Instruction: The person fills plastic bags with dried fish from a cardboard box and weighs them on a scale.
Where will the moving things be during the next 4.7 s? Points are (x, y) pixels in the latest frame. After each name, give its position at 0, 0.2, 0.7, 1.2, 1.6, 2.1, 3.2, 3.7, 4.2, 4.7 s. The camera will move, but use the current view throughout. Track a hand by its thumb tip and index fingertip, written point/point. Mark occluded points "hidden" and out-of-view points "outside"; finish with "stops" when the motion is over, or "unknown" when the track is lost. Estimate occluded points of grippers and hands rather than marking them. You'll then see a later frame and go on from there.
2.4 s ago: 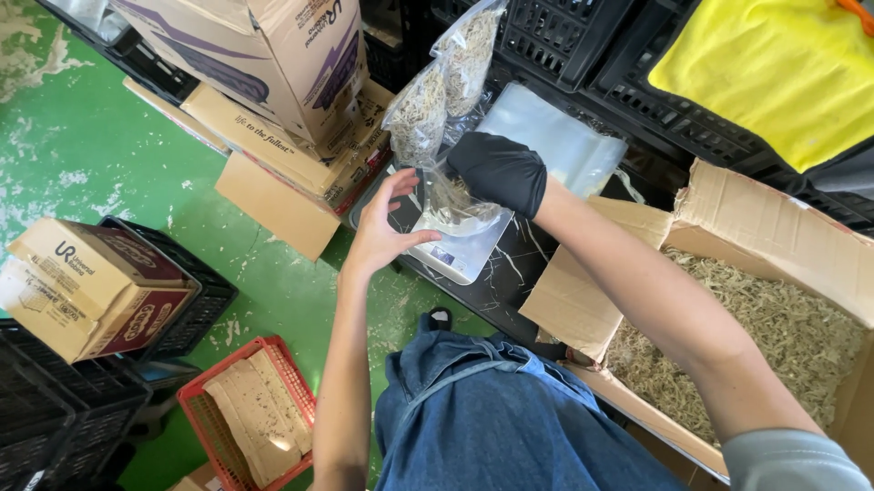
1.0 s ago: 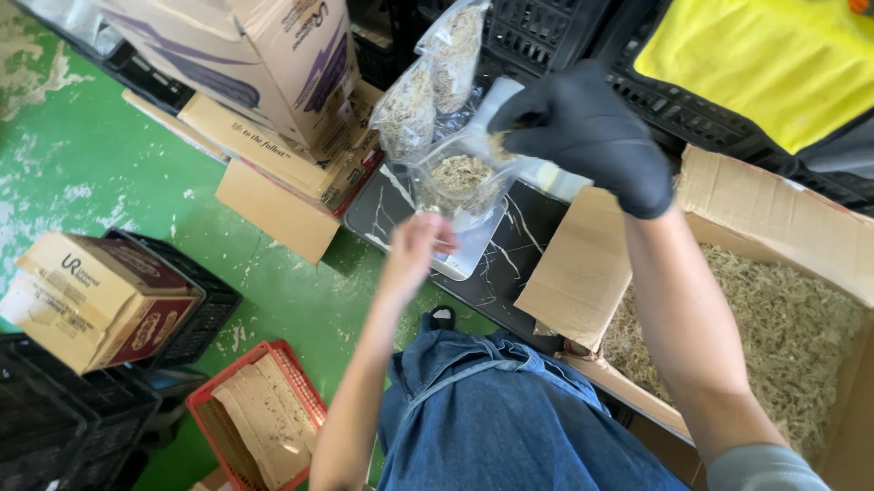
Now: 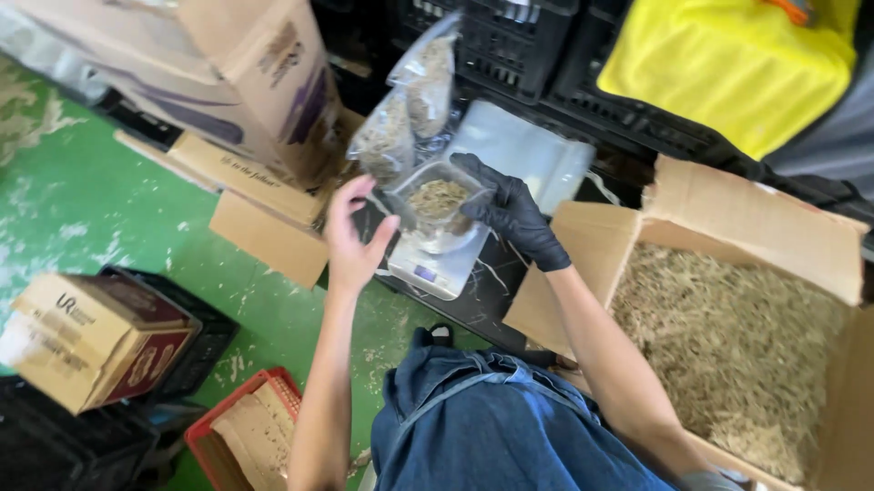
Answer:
clear zip bag of dried fish: (438, 207) (437, 207) (450, 222) (416, 236) (386, 276) (365, 251) (355, 203) stops
clear zip bag: hidden hidden hidden hidden hidden hidden (521, 112) (642, 149) (617, 206) (658, 153)
left hand: (399, 215)/(367, 175) (412, 193)/(411, 175) (419, 201)/(419, 194) (397, 226)/(395, 230) (352, 257)/(356, 268) (295, 277)/(296, 279) (491, 229)/(492, 203) (618, 231)/(614, 224) (664, 248)/(652, 250) (647, 248)/(648, 247)
right hand: (449, 207)/(450, 159) (458, 180)/(457, 163) (457, 187)/(459, 182) (411, 207)/(408, 203) (361, 244)/(357, 245) (347, 204)/(344, 201) (514, 147)/(514, 153) (587, 245)/(611, 173) (653, 250)/(656, 228) (649, 256)/(644, 244)

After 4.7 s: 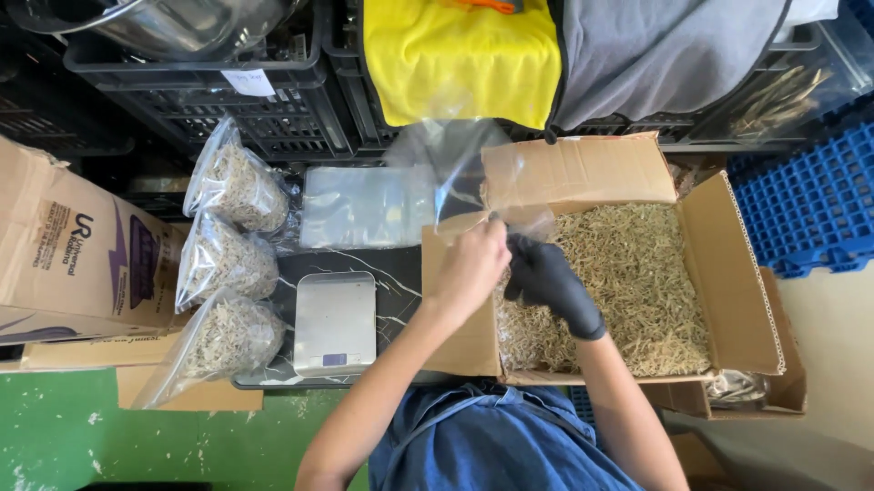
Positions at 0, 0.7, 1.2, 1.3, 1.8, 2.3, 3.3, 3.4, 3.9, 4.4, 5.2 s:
clear zip bag: (464, 170) (575, 256) (540, 265) (547, 274) (589, 264) (565, 295) (539, 249) (552, 251) (590, 279) stops
handful of dried fish: hidden hidden hidden hidden hidden hidden (604, 266) (628, 259) (625, 266) hidden hidden
left hand: (501, 252)/(500, 251) (484, 193)/(481, 178) (446, 228)/(443, 238) (440, 231)/(440, 226) (537, 305)/(538, 225) (625, 356)/(609, 267) (551, 281)/(528, 227) (563, 286)/(538, 230) (619, 319)/(608, 264) (614, 320)/(610, 265) (605, 314)/(593, 271)
right hand: (504, 260)/(498, 248) (527, 215)/(511, 201) (554, 321)/(564, 256) (556, 331)/(565, 265) (607, 314)/(612, 252) (565, 269)/(561, 245) (595, 291)/(589, 239) (607, 289)/(604, 224) (640, 299)/(609, 224) (622, 285)/(606, 241) (630, 274)/(630, 222)

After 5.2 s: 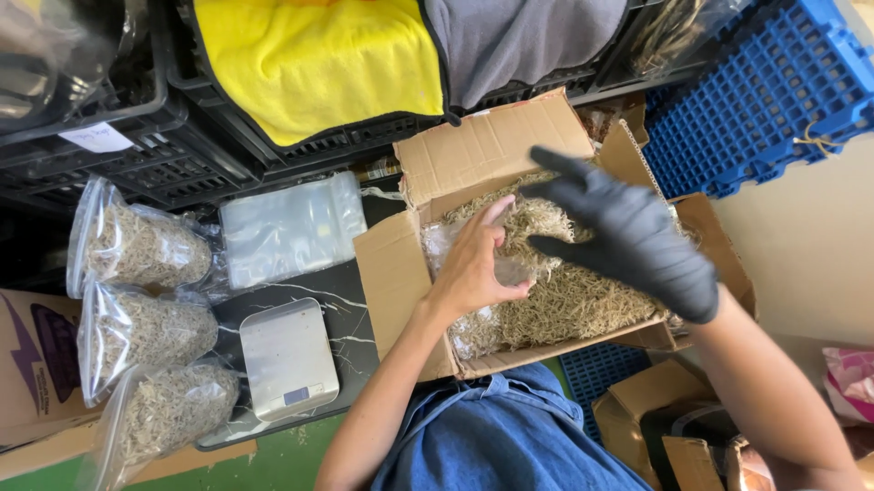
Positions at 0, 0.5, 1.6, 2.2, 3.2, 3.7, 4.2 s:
clear zip bag: (505, 259) (503, 255) (474, 243) (473, 242) (469, 241) (503, 261) (505, 257)
left hand: (529, 289)/(507, 251) (530, 286)/(504, 241) (493, 274)/(452, 235) (492, 275)/(454, 235) (492, 273)/(448, 229) (531, 294)/(500, 249) (529, 282)/(493, 233)
right hand: (533, 251)/(520, 198) (534, 254)/(526, 199) (510, 201)/(524, 199) (498, 231)/(504, 190) (515, 258)/(505, 188) (548, 236)/(503, 184) (534, 247)/(499, 234)

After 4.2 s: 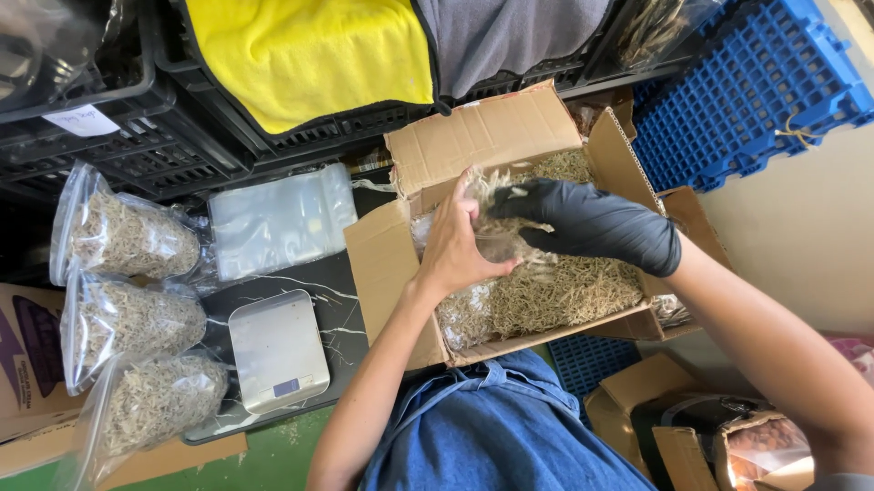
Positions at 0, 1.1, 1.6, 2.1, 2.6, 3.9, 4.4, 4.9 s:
clear zip bag: (494, 241) (505, 240) (490, 236) (491, 232) (485, 234) (448, 246) (474, 238) (492, 238)
handful of dried fish: hidden hidden hidden hidden hidden hidden (552, 191) (507, 214)
left hand: (518, 266)/(482, 218) (520, 281)/(494, 191) (521, 274)/(481, 179) (524, 272)/(479, 184) (516, 272)/(475, 184) (476, 289)/(429, 234) (503, 276)/(455, 223) (524, 275)/(486, 220)
right hand: (522, 229)/(487, 217) (530, 222)/(521, 190) (485, 240)/(484, 228) (510, 264)/(518, 243) (525, 259)/(520, 253) (503, 251)/(509, 224) (526, 212)/(542, 167) (495, 241)/(474, 180)

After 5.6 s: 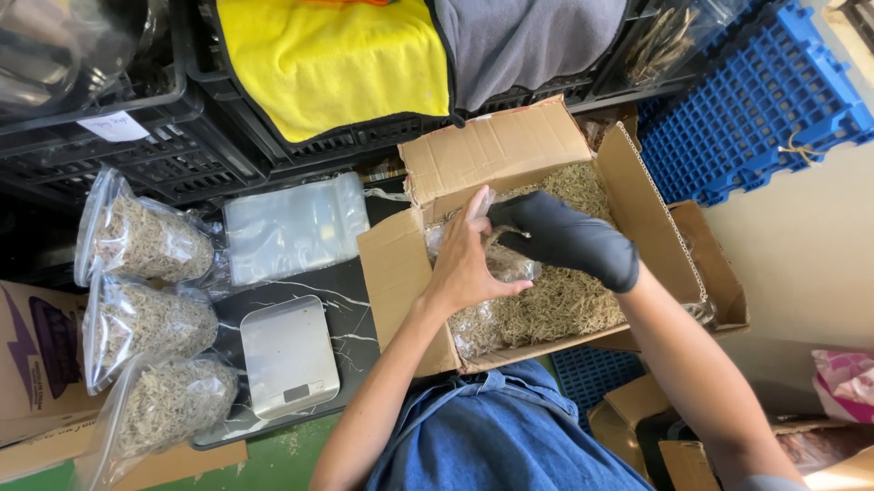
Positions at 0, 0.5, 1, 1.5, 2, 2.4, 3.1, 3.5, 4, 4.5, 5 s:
clear zip bag: (503, 254) (498, 252) (474, 262) (471, 256) (460, 236) (458, 237) (467, 234) (498, 246) (509, 249) (508, 249) (489, 256)
handful of dried fish: hidden hidden hidden hidden hidden hidden (558, 222) (554, 214) (542, 212) (522, 216) hidden
left hand: (531, 287)/(493, 234) (513, 301)/(488, 237) (472, 257)/(465, 253) (462, 241)/(460, 242) (445, 238)/(441, 239) (441, 243)/(439, 244) (448, 233)/(447, 236) (490, 246)/(490, 244) (510, 242)/(510, 244) (499, 244)/(498, 245) (493, 259)/(487, 262)
right hand: (489, 237)/(496, 235) (517, 237)/(521, 215) (479, 255)/(484, 255) (469, 244)/(478, 251) (466, 265)/(493, 208) (484, 240)/(497, 219) (567, 240)/(575, 194) (560, 207)/(564, 165) (540, 227)/(521, 193) (532, 229)/(507, 192) (489, 262)/(483, 256)

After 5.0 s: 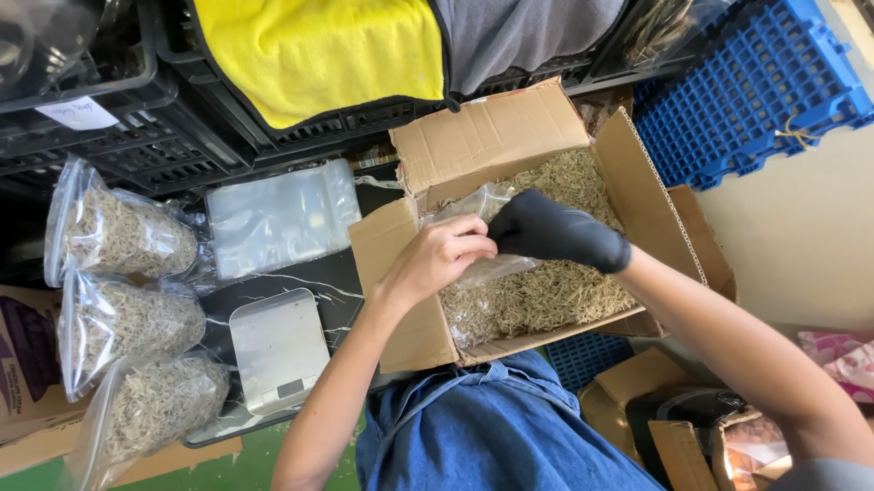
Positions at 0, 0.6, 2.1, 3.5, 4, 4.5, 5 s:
clear zip bag: (489, 248) (476, 240) (508, 231) (225, 376) (223, 359) stops
left hand: (493, 253)/(488, 256) (472, 221)/(474, 222) (508, 272)/(480, 250) (270, 383)/(160, 394) (208, 474)/(173, 481) (420, 281)/(421, 279) (421, 273)/(421, 272)
right hand: (488, 254)/(481, 248) (496, 240)/(499, 239) (513, 202)/(500, 176) (155, 428)/(188, 410) (143, 395)/(133, 392) (447, 231)/(440, 216) (456, 242)/(446, 235)

